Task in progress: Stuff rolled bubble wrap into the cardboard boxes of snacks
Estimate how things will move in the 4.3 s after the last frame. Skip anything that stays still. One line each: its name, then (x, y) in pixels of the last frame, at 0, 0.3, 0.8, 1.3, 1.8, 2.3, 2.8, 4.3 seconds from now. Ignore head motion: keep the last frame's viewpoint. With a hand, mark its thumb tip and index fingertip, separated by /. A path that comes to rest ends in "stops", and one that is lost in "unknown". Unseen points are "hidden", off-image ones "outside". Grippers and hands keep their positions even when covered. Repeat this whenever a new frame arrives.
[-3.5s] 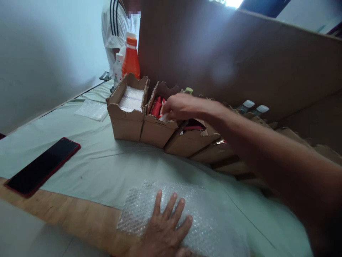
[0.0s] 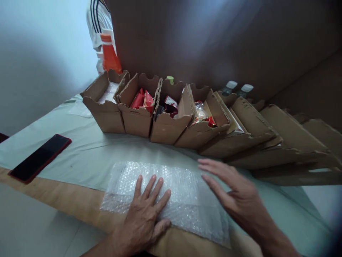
long bubble wrap sheet: (110, 93) (110, 93) (110, 93) (106, 97) (151, 122) outside (184, 232) (163, 197)
left hand: (165, 217)/(171, 193) (168, 218)/(171, 192) (169, 197)/(169, 191) (170, 200)/(170, 190) (151, 223)/(141, 189) outside (149, 220)/(140, 190) (152, 192)/(150, 179)
right hand: (204, 177)/(196, 168) (171, 102)/(164, 105) (129, 75)/(125, 77) (106, 93)/(107, 94) (167, 134)/(164, 127) outside/(214, 239) (220, 232)/(219, 224) (179, 204)/(175, 195)

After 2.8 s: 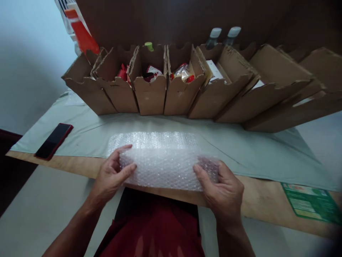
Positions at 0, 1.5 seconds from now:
long bubble wrap sheet: (167, 168) (156, 155)
left hand: (137, 163)/(132, 148) (146, 152)/(145, 144)
right hand: (194, 163)/(196, 159) (170, 157)/(166, 152)

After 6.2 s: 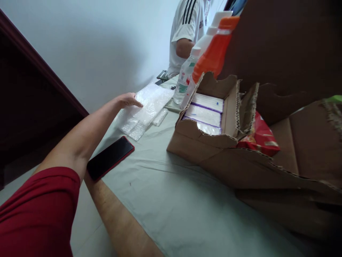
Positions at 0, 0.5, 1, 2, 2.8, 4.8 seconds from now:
long bubble wrap sheet: (147, 111) (150, 105) hidden hidden hidden hidden
long bubble wrap sheet: (147, 111) (150, 105) hidden hidden hidden hidden
long bubble wrap sheet: (147, 109) (150, 103) hidden hidden hidden hidden
left hand: (144, 108)/(142, 100) (154, 119)/(153, 108) (172, 218)/(197, 204) outside outside unknown

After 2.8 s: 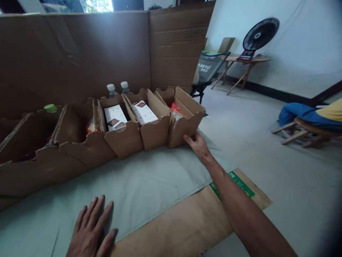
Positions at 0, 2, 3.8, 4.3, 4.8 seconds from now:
cardboard box of red snack packets: (182, 117) (181, 161) (111, 164) (107, 166) (108, 168)
left hand: (110, 226)/(113, 202) (168, 215)/(146, 179) (91, 205)/(83, 194) (82, 202)/(82, 197) (82, 203)/(81, 200)
right hand: (183, 134)/(184, 130) (211, 150)/(194, 147) (157, 176)/(149, 169) (144, 189)/(146, 180) (147, 190)/(149, 180)

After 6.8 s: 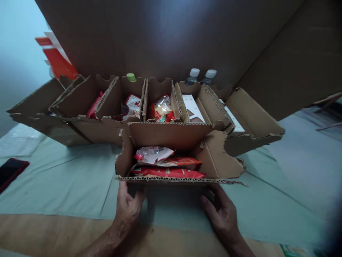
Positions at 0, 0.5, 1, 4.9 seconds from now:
cardboard box of red snack packets: (175, 158) (182, 161) (178, 161) (236, 173)
left hand: (142, 183)/(136, 174) (147, 189)/(136, 164) (146, 189)/(138, 165) (29, 187)/(36, 182)
right hand: (200, 194)/(201, 184) (203, 200)/(204, 182) (203, 203)/(204, 180) (104, 227)/(92, 225)

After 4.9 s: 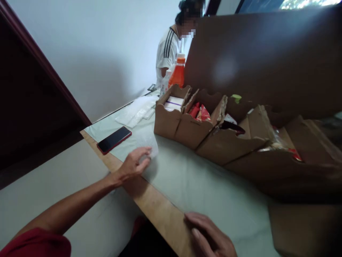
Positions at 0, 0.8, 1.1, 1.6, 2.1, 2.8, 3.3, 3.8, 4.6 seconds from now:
small bubble wrap piece: (146, 146) (204, 214) (204, 210) (204, 213) (202, 215) outside outside outside outside
left hand: (147, 157)/(150, 155) (189, 228)/(191, 212) (186, 218)/(195, 201) (190, 223)/(199, 217) (192, 220)/(199, 212) (205, 255)/(196, 233) outside outside outside
right hand: (195, 228)/(187, 218) (214, 250)/(214, 225) outside/(210, 243) (223, 241)/(214, 227) (216, 233)/(207, 218) outside/(223, 254) unknown

